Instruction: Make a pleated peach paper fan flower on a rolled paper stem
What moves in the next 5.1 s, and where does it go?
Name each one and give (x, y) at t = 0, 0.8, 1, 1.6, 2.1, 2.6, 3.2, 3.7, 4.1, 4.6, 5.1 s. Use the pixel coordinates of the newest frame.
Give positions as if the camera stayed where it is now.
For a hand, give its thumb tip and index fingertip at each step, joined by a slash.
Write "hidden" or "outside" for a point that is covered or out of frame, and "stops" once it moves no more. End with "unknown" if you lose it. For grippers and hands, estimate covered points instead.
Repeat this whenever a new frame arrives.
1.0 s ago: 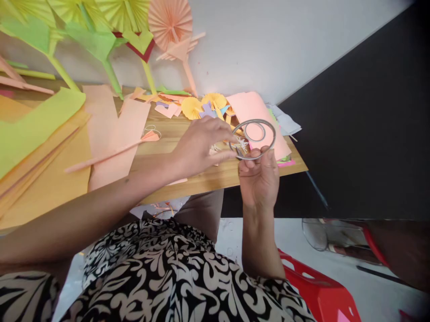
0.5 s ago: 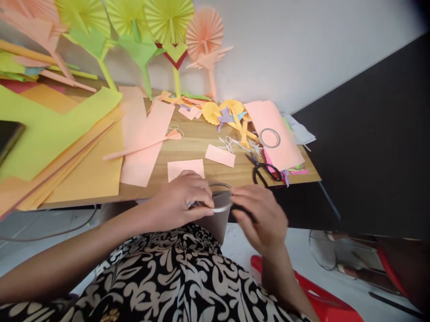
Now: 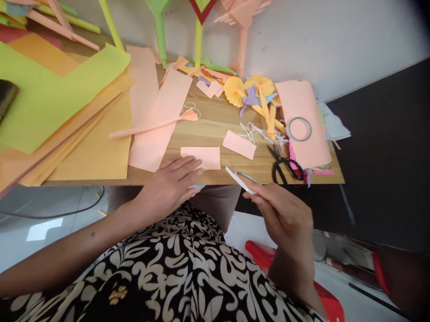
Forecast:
large thin tape roll: (245, 182) (222, 177) (227, 167) (239, 160) (241, 156) stops
longer peach paper rectangle: (200, 158) (194, 167) stops
left hand: (198, 188)/(200, 172) (200, 170)/(198, 176) (199, 158)/(194, 169) (171, 159)/(167, 167) (176, 156)/(172, 164) stops
right hand: (254, 196)/(242, 186) (236, 186)/(225, 178) (236, 179)/(222, 170) (233, 169)/(218, 171) (231, 162)/(216, 166) (230, 159)/(216, 165) (229, 162)/(216, 164) (227, 164)/(216, 163) (228, 168)/(214, 165) (231, 165)/(214, 165) (230, 162)/(217, 166)

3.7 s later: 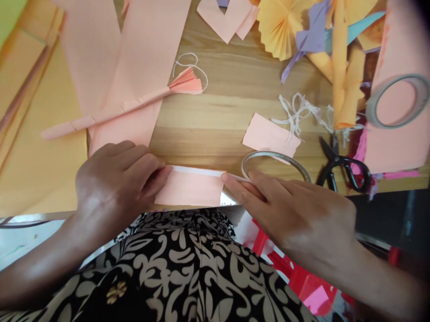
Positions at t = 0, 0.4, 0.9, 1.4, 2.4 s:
left hand: (164, 162)/(156, 178) (167, 162)/(156, 180) (166, 163)/(156, 179) (165, 164)/(156, 181) (147, 162)/(141, 169)

